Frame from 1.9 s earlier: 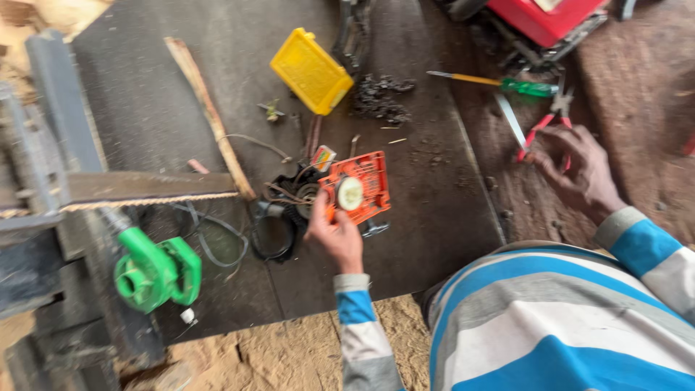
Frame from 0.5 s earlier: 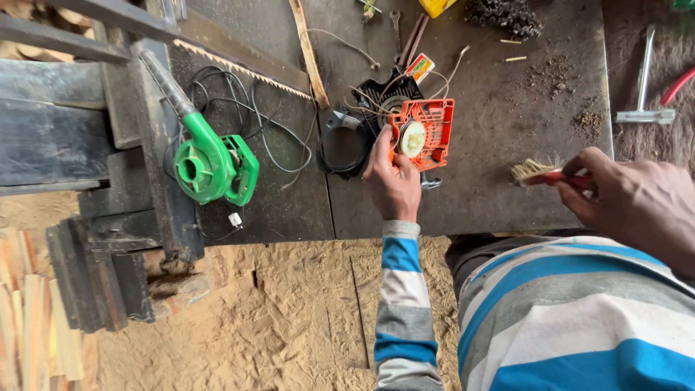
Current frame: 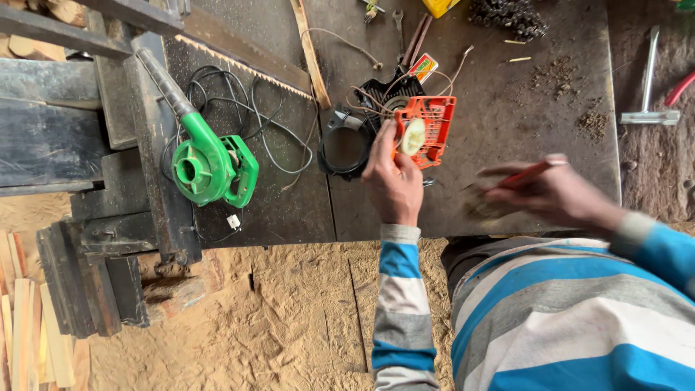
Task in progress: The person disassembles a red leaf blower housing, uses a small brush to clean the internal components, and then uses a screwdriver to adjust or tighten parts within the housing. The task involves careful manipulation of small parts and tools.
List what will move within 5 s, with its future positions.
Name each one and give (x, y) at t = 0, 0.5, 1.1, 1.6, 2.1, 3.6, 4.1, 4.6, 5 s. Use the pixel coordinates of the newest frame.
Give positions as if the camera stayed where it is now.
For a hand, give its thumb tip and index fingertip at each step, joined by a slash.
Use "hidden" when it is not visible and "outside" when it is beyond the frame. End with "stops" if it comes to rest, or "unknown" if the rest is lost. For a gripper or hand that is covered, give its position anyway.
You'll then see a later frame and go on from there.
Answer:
orange-red recoil starter housing: (425, 131) (428, 131) (441, 132) (463, 135) (492, 126) (411, 190) (409, 227) (420, 213) (426, 208)
small red-handled brush: (508, 187) (583, 60) (618, 12) (623, 163) (626, 236) (496, 212) (469, 246) (528, 184) (524, 71)
left hand: (393, 151)/(391, 120) (397, 152)/(394, 123) (409, 151)/(408, 121) (429, 152)/(432, 121) (462, 141)/(469, 106) (390, 217)/(381, 191) (395, 258)/(381, 235) (403, 240)/(390, 215) (409, 238)/(398, 212)
right hand: (502, 201)/(488, 181) (569, 68)/(569, 55) (597, 27)/(600, 16) (609, 183)/(595, 164) (625, 254)/(603, 231) (509, 226)/(486, 215) (475, 256)/(461, 247) (551, 214)/(541, 208) (529, 85)/(508, 70)

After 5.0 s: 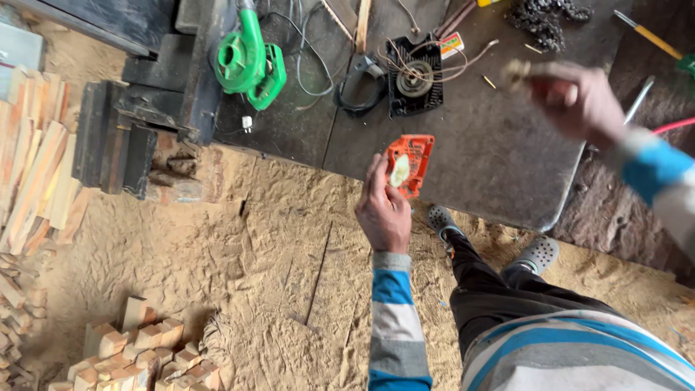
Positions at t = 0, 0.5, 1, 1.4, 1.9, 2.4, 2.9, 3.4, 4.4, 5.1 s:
orange-red recoil starter housing: (408, 165) (404, 160) (410, 158) (414, 143) (423, 142) (449, 120) (485, 96) (484, 101) (489, 98) (499, 98)
small red-handled brush: (536, 80) (486, 224) (544, 37) (478, 233) (520, 190) outside hidden hidden hidden hidden
metal T-shaped socket wrench screwdriver: (636, 103) (636, 103) (636, 103) (636, 103) (636, 103) (636, 103) (636, 103) (584, 121) (503, 112) (509, 112)
left hand: (384, 187)/(383, 158) (379, 183)/(377, 155) (386, 180)/(385, 153) (391, 166)/(389, 136) (400, 160)/(399, 127) (415, 124)/(421, 97) (461, 88)/(478, 63) (471, 79)/(472, 66) (474, 94)/(502, 54) (486, 105)/(509, 60)
right hand: (537, 95)/(523, 75) (483, 239)/(465, 230) (538, 45)/(530, 29) (489, 240)/(470, 224) (519, 205)/(508, 181) (677, 156)/(678, 143) (604, 176)/(622, 149) (600, 162)/(606, 154) (500, 163)/(507, 159) (507, 161)/(515, 155)

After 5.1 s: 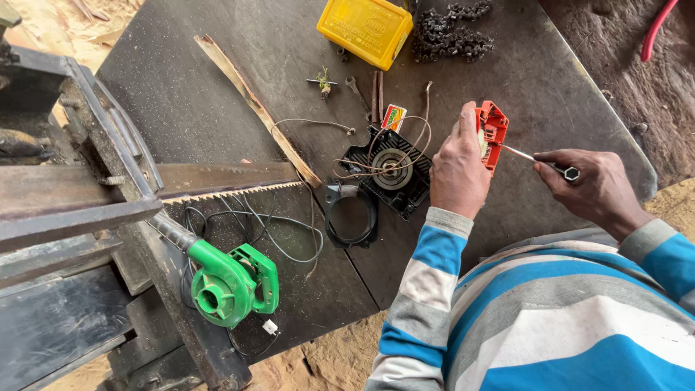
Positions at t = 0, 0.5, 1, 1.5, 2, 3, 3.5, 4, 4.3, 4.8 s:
metal T-shaped socket wrench screwdriver: (539, 161) (542, 160) (526, 163) (531, 159) (524, 162) (534, 154) (538, 152) (533, 154) (536, 154) (537, 161)
left hand: (481, 148)/(468, 102) (481, 132)/(470, 102) (482, 153)/(468, 102) (481, 148)/(469, 101) (480, 153)/(468, 102) (483, 138)/(471, 103) (484, 155)/(472, 105) (483, 150)/(470, 103) (486, 153)/(471, 104) (485, 140)/(471, 102)
right hand: (541, 170)/(540, 158) (543, 157)/(540, 162) (530, 166)/(530, 154) (532, 166)/(533, 155) (531, 166)/(532, 156) (533, 154)/(537, 149) (540, 153)/(546, 150) (536, 157)/(541, 154) stops

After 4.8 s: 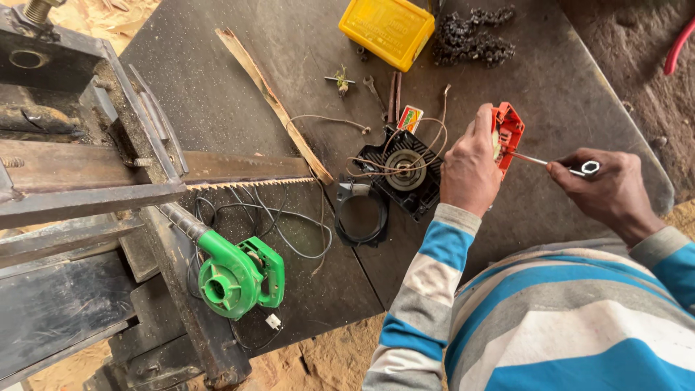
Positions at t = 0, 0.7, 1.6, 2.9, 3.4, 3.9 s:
metal T-shaped socket wrench screwdriver: (553, 165) (545, 161) (543, 166) (544, 166) (542, 166) (536, 172)
right hand: (549, 165)/(555, 163) (544, 162)/(551, 161) (541, 169)/(548, 166) (541, 171)/(549, 168) (541, 173)/(548, 168) (533, 176)/(535, 167)

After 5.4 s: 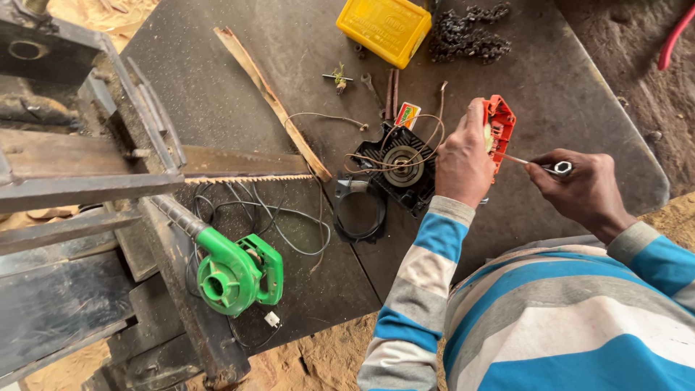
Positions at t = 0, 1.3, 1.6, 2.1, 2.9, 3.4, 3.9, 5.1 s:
metal T-shaped socket wrench screwdriver: (535, 165) (518, 166) (533, 159) (539, 151) (539, 156) (536, 169) (531, 169) (523, 153)
right hand: (531, 168)/(534, 164) (517, 173)/(521, 173) (527, 163)/(530, 156) (529, 157)/(538, 153) (540, 162)/(546, 156) (534, 173)/(537, 168) (527, 174)/(530, 168) (517, 161)/(532, 151)

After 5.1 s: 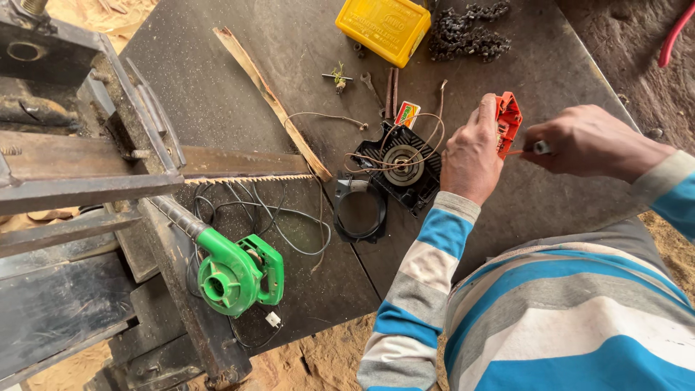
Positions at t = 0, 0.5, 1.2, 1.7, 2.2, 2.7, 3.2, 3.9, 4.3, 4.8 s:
orange-red recoil starter housing: (507, 124) (506, 122) (511, 128) (510, 134) (501, 142) (506, 140) (503, 138) (509, 121) (505, 127) (503, 137)
metal T-shaped socket wrench screwdriver: (528, 151) (536, 153) (531, 184) (517, 196) (532, 185) (546, 176) (538, 176) (543, 136) (535, 154) (548, 148)
left hand: (497, 137)/(492, 98) (496, 132)/(488, 98) (503, 135)/(495, 98) (500, 136)/(493, 106) (493, 134)/(482, 110) (485, 142)/(480, 103) (489, 142)/(481, 105) (492, 137)/(496, 90) (492, 141)/(495, 96) (488, 129)/(489, 93)
right hand: (522, 159)/(537, 149) (529, 163)/(542, 156) (530, 191)/(528, 172) (505, 205)/(510, 173) (526, 190)/(525, 183) (546, 181)/(548, 176) (542, 181)/(545, 178) (535, 140)/(553, 144) (537, 156)/(544, 150) (544, 155)/(550, 153)

